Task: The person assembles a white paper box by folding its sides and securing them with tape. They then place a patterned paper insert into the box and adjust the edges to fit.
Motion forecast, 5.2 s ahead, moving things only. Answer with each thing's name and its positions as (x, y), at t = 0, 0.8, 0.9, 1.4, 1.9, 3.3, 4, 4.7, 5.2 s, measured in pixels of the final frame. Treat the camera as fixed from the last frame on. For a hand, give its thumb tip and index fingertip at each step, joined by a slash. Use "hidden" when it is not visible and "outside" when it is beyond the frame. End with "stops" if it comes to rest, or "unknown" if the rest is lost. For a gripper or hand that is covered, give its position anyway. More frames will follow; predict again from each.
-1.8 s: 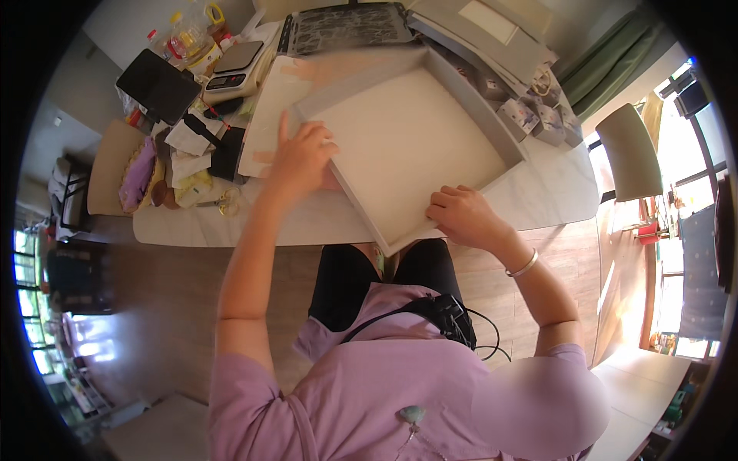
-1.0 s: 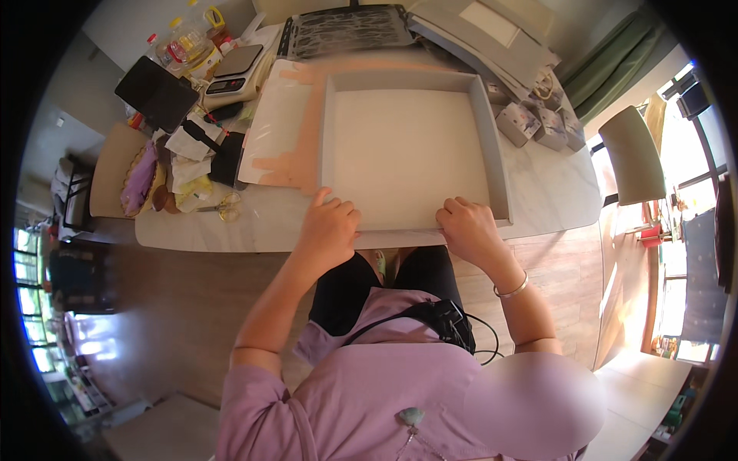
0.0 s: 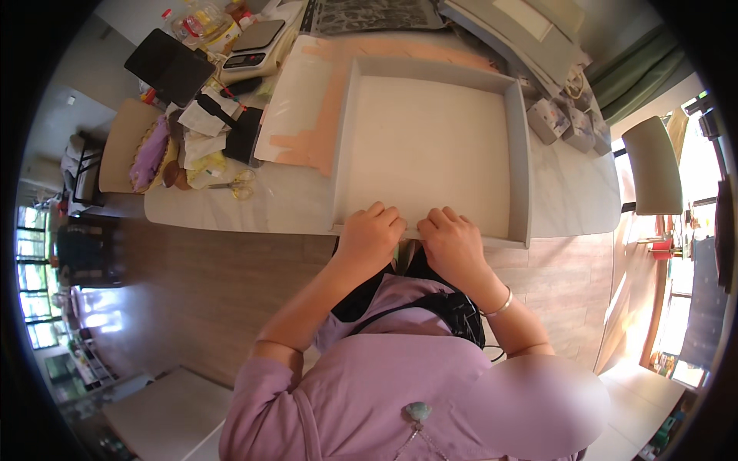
shallow white-grey paper box: (429, 152) (429, 157) (429, 157) (422, 158) (429, 159) (428, 71) (420, 100) (483, 41) (445, 114)
left hand: (393, 240)/(396, 232) (399, 250)/(395, 235) (404, 242)/(399, 217) (402, 93)/(404, 72) (367, 101)/(354, 63) (313, 105)/(300, 95) (316, 155)/(315, 139) (390, 205)/(387, 164) (388, 225)/(393, 217)
right hand: (431, 239)/(431, 236) (478, 250)/(484, 243) (478, 243)/(486, 230) (442, 91)/(445, 77) (495, 118)/(511, 93) (513, 116)/(520, 115) (526, 125)/(519, 119) (547, 112)/(525, 112) (480, 134)/(487, 137)

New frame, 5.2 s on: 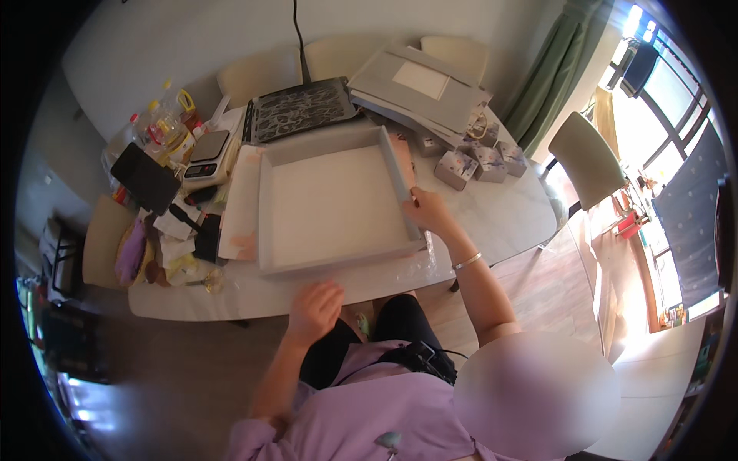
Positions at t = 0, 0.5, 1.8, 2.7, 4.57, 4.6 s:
paper insert with star-shaped cutouts: hidden hidden (396, 102) (324, 215) (360, 305) (362, 306)
stack of flat grey box blanks with window: (419, 85) (415, 85) (431, 65) (419, 99) stops
left hand: (337, 298)/(338, 291) (390, 196)/(394, 180) (379, 110)/(380, 113) (294, 263)/(299, 253) (315, 280)/(317, 275) (314, 280)/(315, 271)
right hand: (397, 202)/(406, 202) (419, 124)/(442, 100) (453, 95)/(450, 89) (441, 176)/(441, 169) (394, 271)/(398, 269) (394, 270)/(398, 268)

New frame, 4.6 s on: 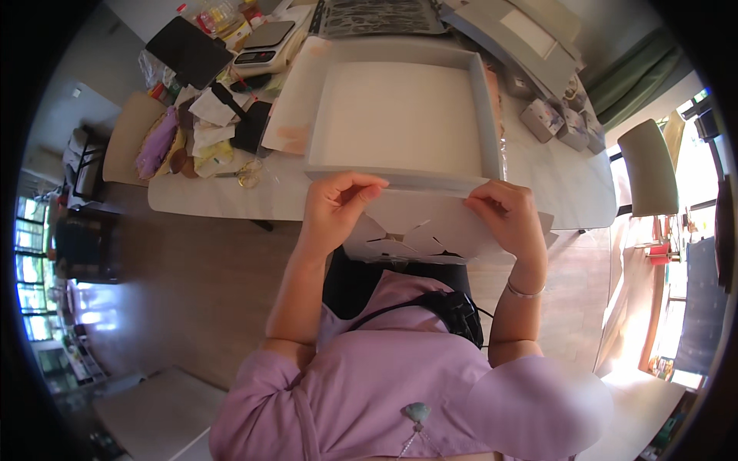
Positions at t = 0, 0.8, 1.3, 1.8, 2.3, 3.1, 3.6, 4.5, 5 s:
paper insert with star-shaped cutouts: (424, 230) (433, 241) (432, 243) (432, 244) (436, 244) (435, 260) (423, 233) (422, 235) (422, 198)
left hand: (378, 188)/(380, 178) (386, 205)/(390, 171) (390, 203)/(386, 173) (394, 211)/(391, 179) (383, 210)/(384, 190) (417, 248)/(420, 206) (398, 215)/(398, 187) (415, 198)/(415, 179) (429, 177)/(428, 110)
right hand: (468, 200)/(474, 200) (406, 194)/(411, 195) (406, 214)/(413, 169) (402, 215)/(412, 180) (417, 222)/(423, 187) (427, 242)/(427, 203) (438, 221)/(436, 188) (453, 228)/(448, 208) (461, 132)/(453, 115)

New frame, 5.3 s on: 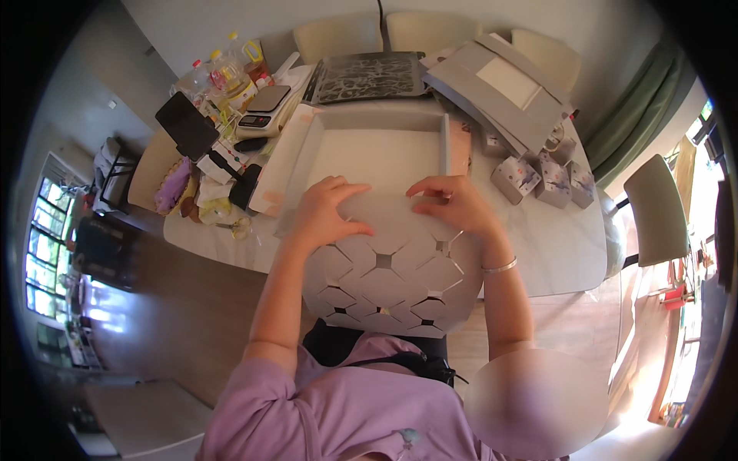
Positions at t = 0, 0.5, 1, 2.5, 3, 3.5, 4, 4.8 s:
paper insert with star-shaped cutouts: (384, 271) (384, 273) (346, 267) (368, 244) (363, 250) stops
left hand: (370, 235)/(368, 184) (376, 236)/(382, 187) (369, 235)/(376, 196) (386, 217)/(390, 169) (416, 237)/(429, 176) (421, 227)/(428, 182) (422, 215)/(429, 176) (379, 225)/(386, 193)
right hand: (419, 208)/(412, 193) (406, 233)/(417, 198) (399, 234)/(406, 204) (454, 215)/(447, 189) (442, 216)/(450, 186) (437, 218)/(442, 186) (442, 210)/(441, 188) (424, 218)/(424, 198)

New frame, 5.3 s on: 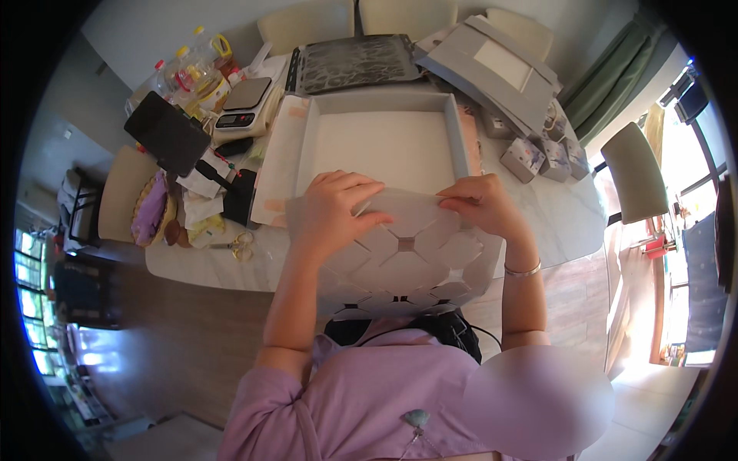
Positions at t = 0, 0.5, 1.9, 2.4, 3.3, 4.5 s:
paper insert with star-shaped cutouts: (401, 256) (399, 260) (405, 262) (417, 258) (436, 161) (404, 180)
left hand: (390, 215)/(384, 187) (395, 216)/(385, 193) (375, 190)/(370, 189) (371, 188)/(362, 189) (304, 150)/(301, 131) (396, 265)/(403, 251)
right hand: (444, 207)/(441, 197) (421, 204)/(420, 206) (410, 207)/(437, 207) (441, 200)/(471, 204) (580, 122)/(599, 147) (470, 272)/(480, 254)

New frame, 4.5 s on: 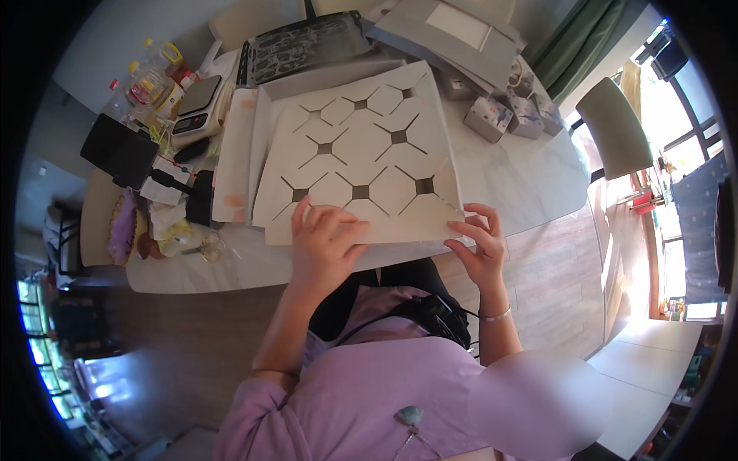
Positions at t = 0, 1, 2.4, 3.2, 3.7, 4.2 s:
paper insert with star-shaped cutouts: (357, 156) (356, 156) (343, 126) (308, 135) (298, 133) (299, 126)
left hand: (362, 246)/(366, 230) (428, 238)/(428, 227) (380, 81)/(376, 99) (408, 147)/(386, 75) (402, 128)/(404, 90) (376, 125)/(364, 85)
right hand: (443, 244)/(451, 223) (442, 241)/(449, 225) (421, 108)/(429, 95) (442, 98)/(444, 91) (426, 121)/(428, 105) (428, 106)/(435, 96)

